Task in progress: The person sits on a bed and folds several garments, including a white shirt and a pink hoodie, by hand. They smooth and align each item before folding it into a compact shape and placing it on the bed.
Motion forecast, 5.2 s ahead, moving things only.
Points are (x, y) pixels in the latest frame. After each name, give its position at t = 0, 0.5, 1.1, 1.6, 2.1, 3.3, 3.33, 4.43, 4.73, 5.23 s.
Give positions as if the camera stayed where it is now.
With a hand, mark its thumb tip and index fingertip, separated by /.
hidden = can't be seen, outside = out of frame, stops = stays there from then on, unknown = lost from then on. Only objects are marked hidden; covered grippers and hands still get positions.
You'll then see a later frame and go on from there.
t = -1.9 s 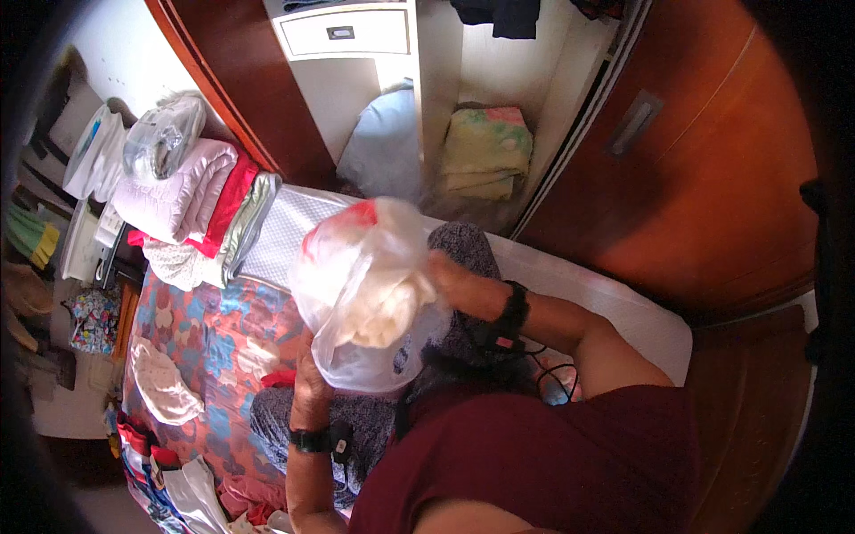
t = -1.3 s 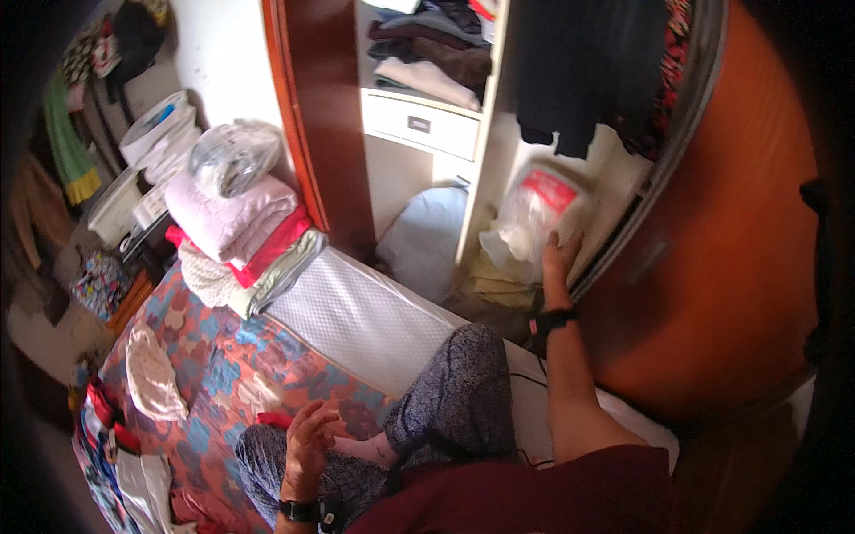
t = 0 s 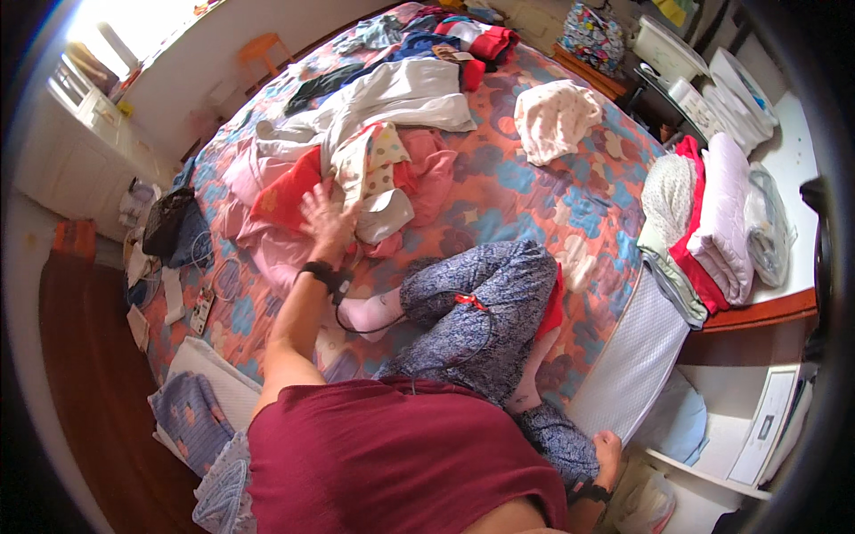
colorful polka-dot garment: (370, 163) (389, 155) (580, 345) (501, 277) (504, 276) (501, 201) (501, 192) (499, 158) (498, 149) (498, 149)
white button-up shirt: (394, 100) (394, 100) (394, 100) (394, 100) (394, 100) (394, 100) (394, 100) (497, 194) (534, 236) (543, 227)
left hand: (360, 204)/(315, 185) (388, 180)/(390, 175) (586, 418)/(591, 415) (440, 239)/(440, 241) (424, 255)/(424, 260) (488, 170)/(494, 174) (489, 160)/(495, 163) (550, 410)/(549, 400) (518, 365)/(528, 359) (563, 247)/(552, 231)
right hand: (595, 436)/(599, 436) (597, 436)/(599, 435) (600, 434)/(601, 435) (594, 435)/(598, 434) (594, 436)/(598, 436) (597, 434)/(600, 436) (597, 433)/(600, 436) (598, 435)/(600, 439) (595, 435)/(597, 437) (571, 422)/(575, 418)

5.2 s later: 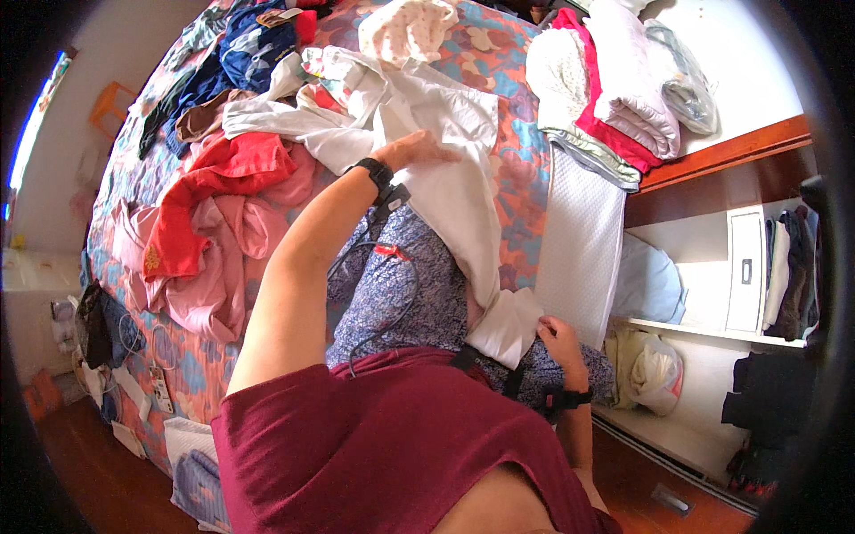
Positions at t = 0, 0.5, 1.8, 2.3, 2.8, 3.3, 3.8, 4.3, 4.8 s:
white button-up shirt: (427, 147) (430, 193) (509, 252) (508, 262) (508, 263) (465, 215) (475, 223) (573, 272) (751, 284)
left hand: (456, 159)/(439, 148) (451, 337)/(482, 321) (482, 243)/(487, 218) (449, 185)/(467, 202) (449, 185)/(465, 200) (564, 252)/(557, 253) (502, 284)/(544, 243) (459, 290)/(485, 278) (445, 106)/(453, 107)
right hand: (541, 327)/(543, 320) (501, 282)/(487, 277) (610, 292)/(597, 258) (632, 287)/(613, 277) (629, 284)/(613, 271) (553, 317)/(557, 257) (638, 336)/(647, 302) (747, 331)/(753, 315) unknown

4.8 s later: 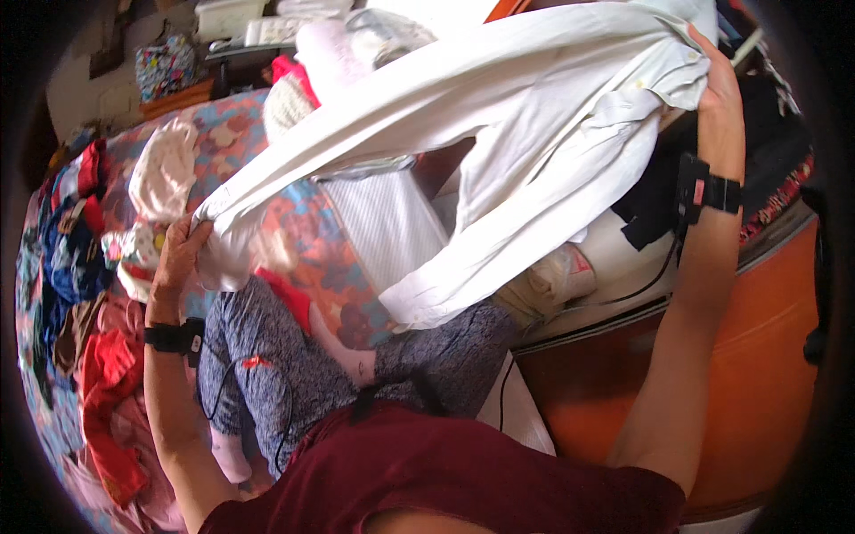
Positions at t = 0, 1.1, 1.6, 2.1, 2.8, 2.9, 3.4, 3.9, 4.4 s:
white button-up shirt: (534, 147) (510, 134) (525, 131) (521, 156) (574, 209) (542, 226) (420, 282) (438, 295) (406, 338)
left hand: (208, 224)/(215, 220) (140, 107)/(144, 118) (181, 110)/(181, 118) (272, 156)/(270, 144) (488, 370)/(497, 343) (445, 353)/(462, 314) (434, 296)/(444, 262) (429, 329)/(444, 272) (402, 367)/(401, 293)
right hand: (684, 28)/(665, 21) (675, 36)/(671, 26) (706, 0)/(703, 0) unknown

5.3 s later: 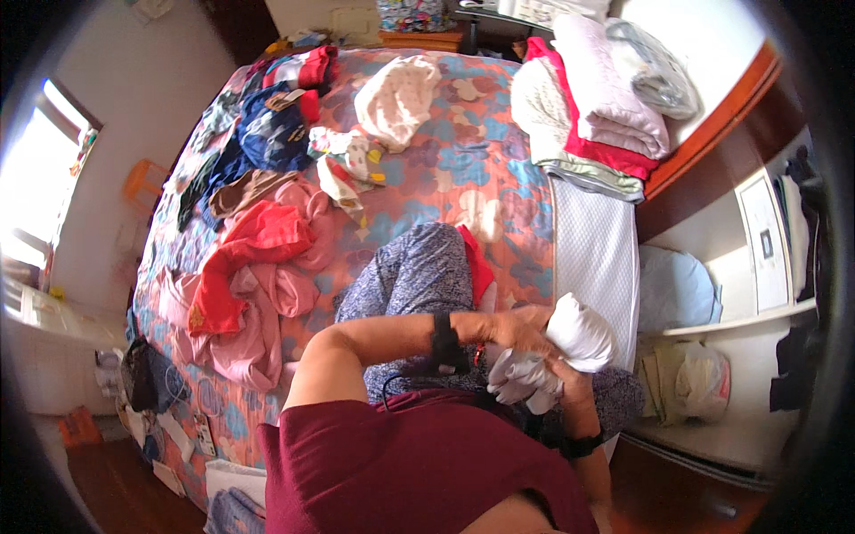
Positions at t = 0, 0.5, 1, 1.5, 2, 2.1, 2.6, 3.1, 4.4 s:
colorful polka-dot garment: (345, 163) (343, 155) (425, 185) (495, 318) (516, 328) (528, 333) (526, 337) (511, 329) (516, 335)
white button-up shirt: (561, 347) (547, 310) (552, 310) (562, 288) (568, 280) (573, 273) (542, 272) (538, 285) hidden
salmon pink hoodie: (305, 260) (305, 260) (305, 260) (305, 260) (305, 260) (305, 260) (305, 260) (305, 260) (392, 275)
navy garment with rabbit print: (274, 133) (274, 133) (274, 133) (274, 133) (274, 133) (274, 133) (274, 133) (274, 133) (338, 174)
brown garment: (250, 191) (250, 191) (250, 191) (250, 191) (250, 191) (250, 191) (250, 191) (250, 191) (373, 214)
left hand: (554, 358)/(568, 334) (378, 170)/(370, 161) (458, 191)/(463, 178) (512, 301)/(533, 243) (536, 316)/(545, 302) (556, 314)/(564, 303) (546, 305)/(540, 290) (375, 214)/(363, 203) (367, 222)/(353, 189)
right hand: (550, 361)/(549, 345) (550, 316)/(563, 308) (550, 315)/(563, 302) (547, 302)/(564, 286) (557, 306)/(569, 296) (564, 308)/(569, 295) (567, 316)/(552, 306) (536, 325)/(532, 317) (553, 333)/(548, 324)

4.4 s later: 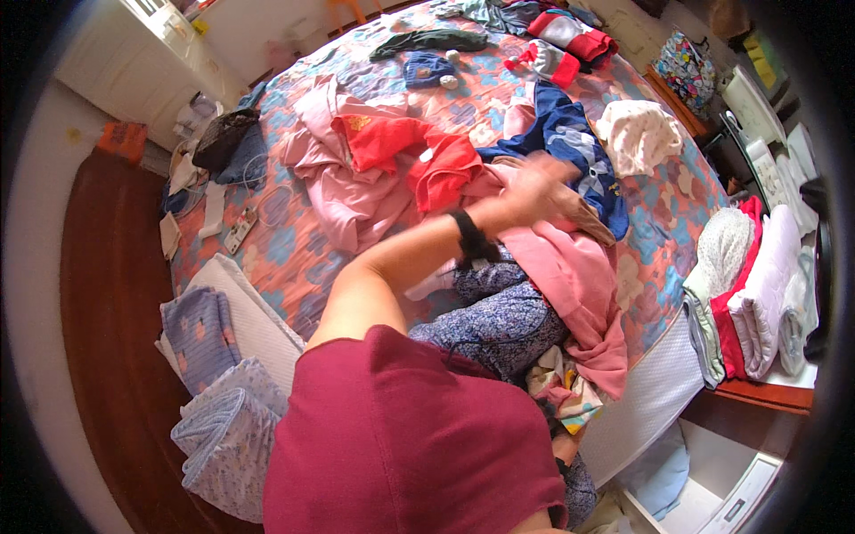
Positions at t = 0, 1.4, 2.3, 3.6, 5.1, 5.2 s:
colorful polka-dot garment: (565, 391) (557, 389) (546, 391) hidden hidden hidden
light pink top with yellow print: (341, 180) (346, 159) (604, 272) (616, 313) (578, 348) (578, 348)
salmon pink hoodie: (568, 274) (510, 187) stops
navy garment with rabbit print: (572, 150) (588, 171) stops
left hand: (561, 207)/(575, 173) (323, 183)/(326, 184) (497, 306)/(542, 296) (564, 431)/(579, 437) (564, 256)/(565, 240) (563, 256)/(564, 240)
right hand: (580, 413)/(581, 402) (560, 413)/(574, 405) (574, 417)/(572, 406) (645, 401)/(630, 370) (551, 495)/(556, 493) (555, 496)/(560, 494)

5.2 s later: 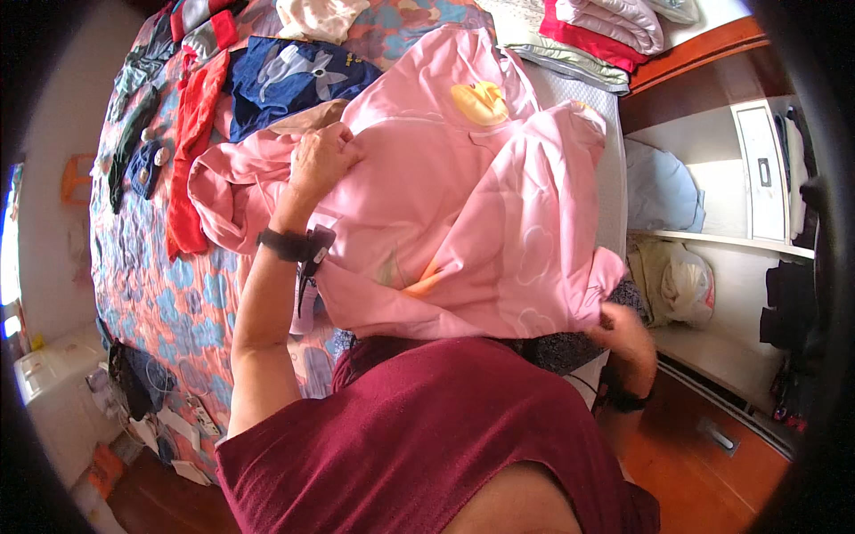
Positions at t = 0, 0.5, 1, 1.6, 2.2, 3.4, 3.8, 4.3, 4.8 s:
light pink top with yellow print: (454, 214) (436, 212) (421, 235) (421, 223) (422, 210) (453, 201) (459, 203) (465, 223) (455, 175)
left hand: (360, 158)/(348, 145) (374, 201)/(378, 191) (352, 200)/(360, 187) (329, 152)/(358, 142) (327, 151)/(357, 141) (357, 165)/(332, 133) (250, 147)/(262, 133) (247, 193)/(269, 178) (464, 277)/(451, 198)
right hand: (592, 325)/(595, 317) (463, 183)/(437, 142) (489, 174)/(487, 199) (506, 153)/(474, 140) (490, 128)/(468, 123) (552, 211)/(577, 187) (623, 246)/(624, 235) (637, 287)/(633, 283) (467, 320)/(441, 256)

